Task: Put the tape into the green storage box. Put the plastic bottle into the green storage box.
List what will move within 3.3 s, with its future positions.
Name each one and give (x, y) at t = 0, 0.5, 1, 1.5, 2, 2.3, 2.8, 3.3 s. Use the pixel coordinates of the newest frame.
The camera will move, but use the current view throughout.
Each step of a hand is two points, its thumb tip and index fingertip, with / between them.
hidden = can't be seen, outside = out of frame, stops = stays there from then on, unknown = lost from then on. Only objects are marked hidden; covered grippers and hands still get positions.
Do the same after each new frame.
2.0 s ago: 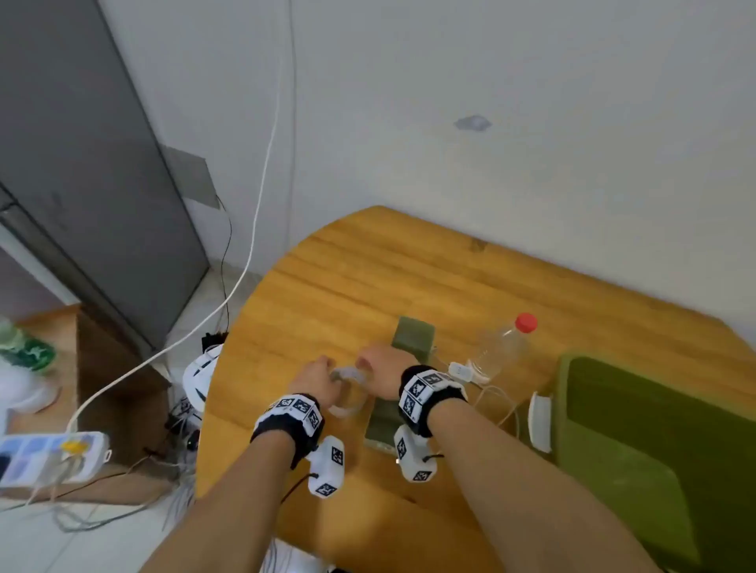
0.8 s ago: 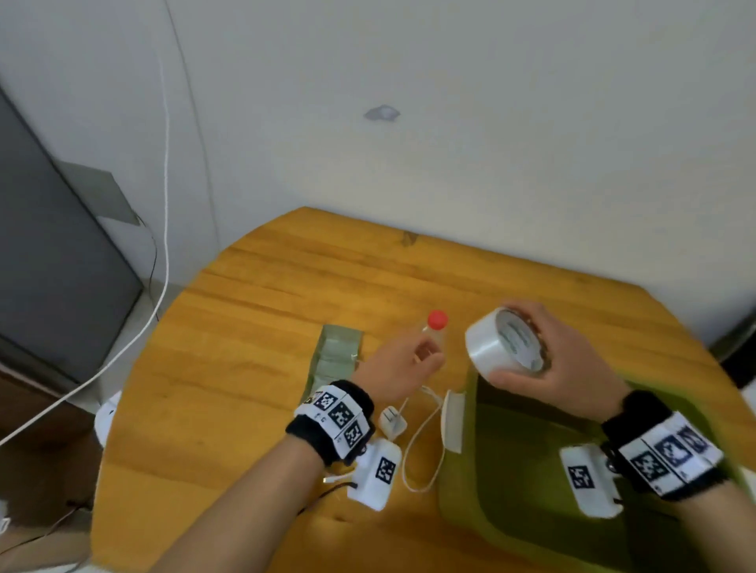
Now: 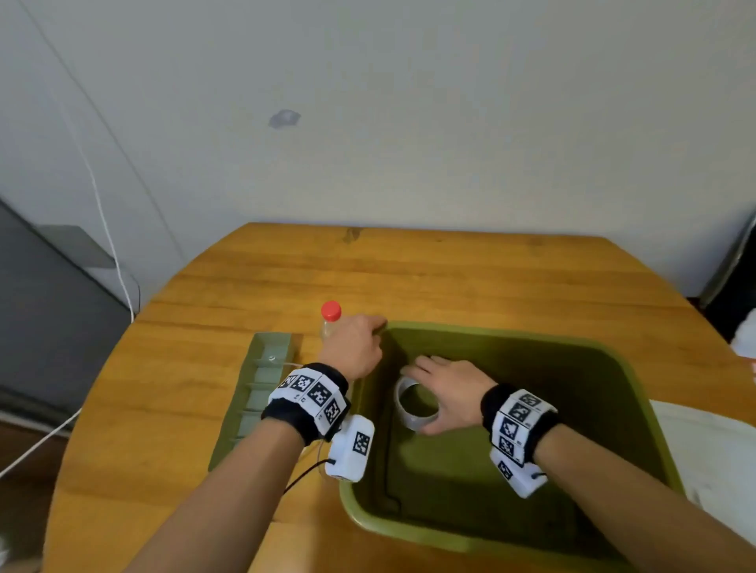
roll of clear tape: (416, 403) (399, 410) (406, 404) stops
clear plastic bottle with red cap: (331, 321) (331, 321) (331, 321) (341, 346) (325, 326) (376, 296) (486, 391) (475, 402)
left hand: (374, 336)/(384, 327) (372, 336)/(381, 326) (364, 354)/(369, 331) (356, 383)/(345, 403) (365, 376)/(352, 397) (369, 379)/(369, 351) (374, 347)/(392, 320) (379, 341)/(394, 328)
right hand: (416, 429)/(402, 367) (402, 434)/(399, 382) (368, 294)/(384, 305) (339, 341)/(336, 321) (327, 333)/(322, 304) (385, 305)/(366, 263) (512, 408)/(488, 365) (513, 424)/(509, 393)

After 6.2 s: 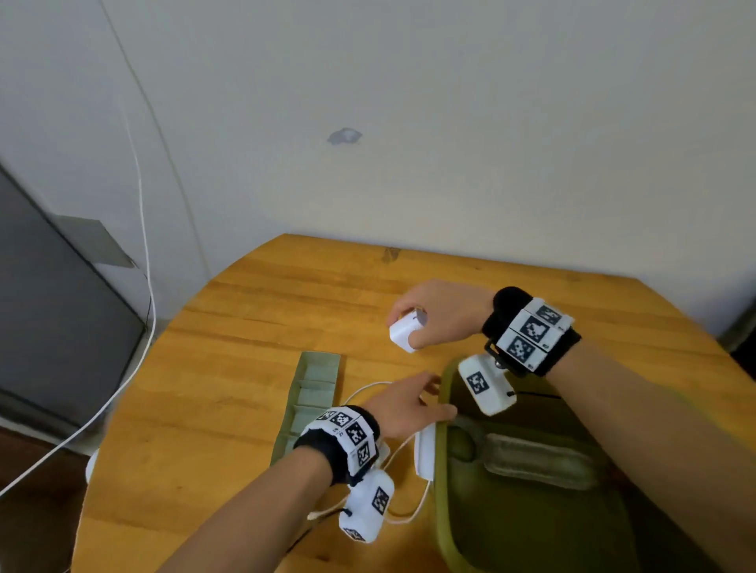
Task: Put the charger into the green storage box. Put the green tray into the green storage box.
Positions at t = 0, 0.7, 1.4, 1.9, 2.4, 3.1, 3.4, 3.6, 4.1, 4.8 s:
green compartment tray: (308, 402) (308, 402) (308, 402) (308, 402) (308, 402) (289, 417) (309, 361) (387, 348) (599, 471) (585, 552)

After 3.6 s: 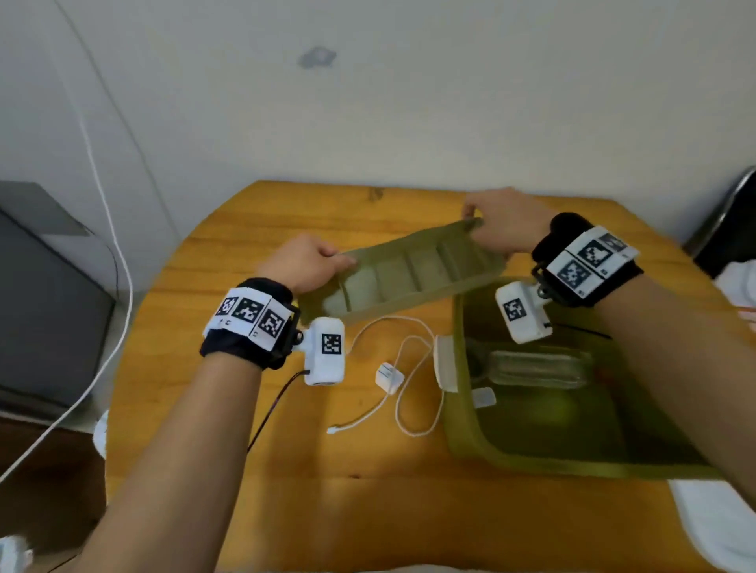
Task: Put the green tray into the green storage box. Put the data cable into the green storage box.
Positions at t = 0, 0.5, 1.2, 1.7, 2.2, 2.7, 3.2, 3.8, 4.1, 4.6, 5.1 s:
green compartment tray: (404, 272) (601, 360) (583, 433) (572, 432) stops
white data cable: (404, 376) (404, 376) (404, 376) (404, 376) (404, 376) (378, 372) (350, 290) (593, 261) (650, 287) (604, 359) (525, 351)
white charger plug: (389, 378) (389, 378) (389, 378) (389, 378) (389, 378) (379, 387) (392, 269) (685, 225) (739, 262) (714, 345) (593, 384)
left hand: (358, 255)/(343, 275) (562, 322)/(543, 332) (536, 413)/(530, 402) (533, 336)/(526, 339) (373, 376)/(366, 369) (324, 377)/(320, 384) (335, 348)/(338, 370) (487, 277)/(477, 300) (530, 284)/(511, 279) (609, 319)/(621, 302) (550, 358)/(537, 374)
right hand: (480, 231)/(467, 224) (656, 337)/(663, 340) (613, 400)/(621, 394) (594, 355)/(599, 350) (383, 363)/(375, 333) (380, 375)/(377, 367) (400, 285)/(365, 275) (706, 245)/(641, 221) outside/(702, 257) (755, 358)/(695, 340) (614, 393)/(587, 383)

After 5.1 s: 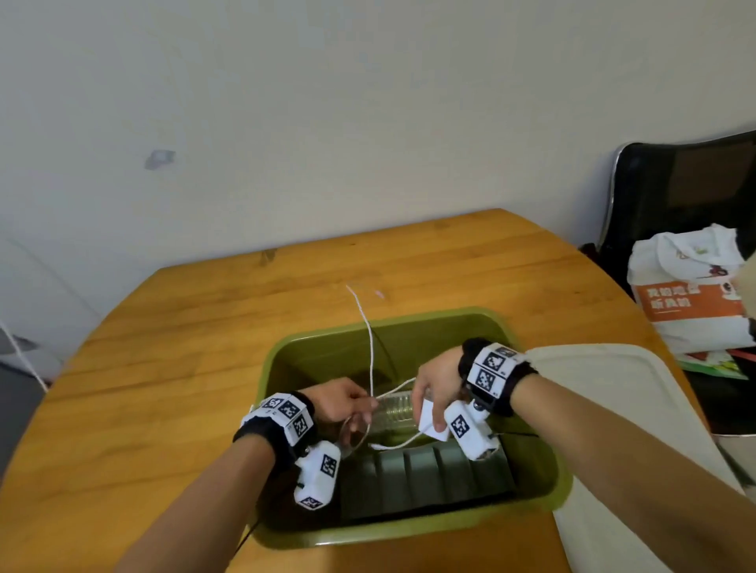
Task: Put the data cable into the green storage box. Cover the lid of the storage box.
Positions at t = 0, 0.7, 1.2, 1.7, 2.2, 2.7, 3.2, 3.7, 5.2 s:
white data cable: (373, 396) (382, 396) (383, 408) (388, 414) (430, 427) (474, 439) (474, 439) (474, 439) hidden
white charger plug: (433, 419) (396, 438) (396, 438) (396, 438) (396, 438) (396, 438) (396, 438) (396, 438) hidden
white storage box lid: (632, 449) (632, 449) (632, 449) (632, 449) (632, 449) (632, 449) (653, 474) (653, 347) (363, 447)
left hand: (379, 403)/(371, 421) (347, 420)/(350, 420) (346, 416)/(347, 417) (345, 412)/(348, 410) (334, 324)/(344, 318) (462, 312)/(451, 308) (490, 307)/(474, 313) (471, 303)/(474, 300) (272, 402)/(260, 394)
right hand: (436, 429)/(422, 420) (387, 337)/(382, 332) (401, 401)/(415, 404) (413, 451)/(428, 452) (407, 347)/(412, 356) (598, 381)/(612, 377) (608, 429)/(627, 434) (622, 321)/(648, 306) (399, 412)/(377, 397)

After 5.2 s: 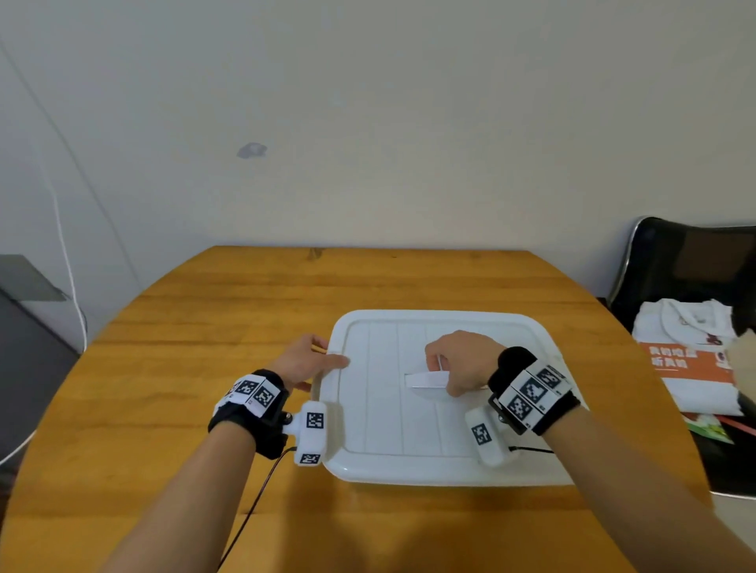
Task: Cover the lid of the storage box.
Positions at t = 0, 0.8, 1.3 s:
white storage box lid: (443, 396) (458, 392) (457, 393)
left hand: (348, 360)/(332, 355) (353, 381)/(345, 388) (352, 372)/(340, 394)
right hand: (455, 387)/(437, 372) (519, 344)/(524, 319) (543, 373)/(569, 382)

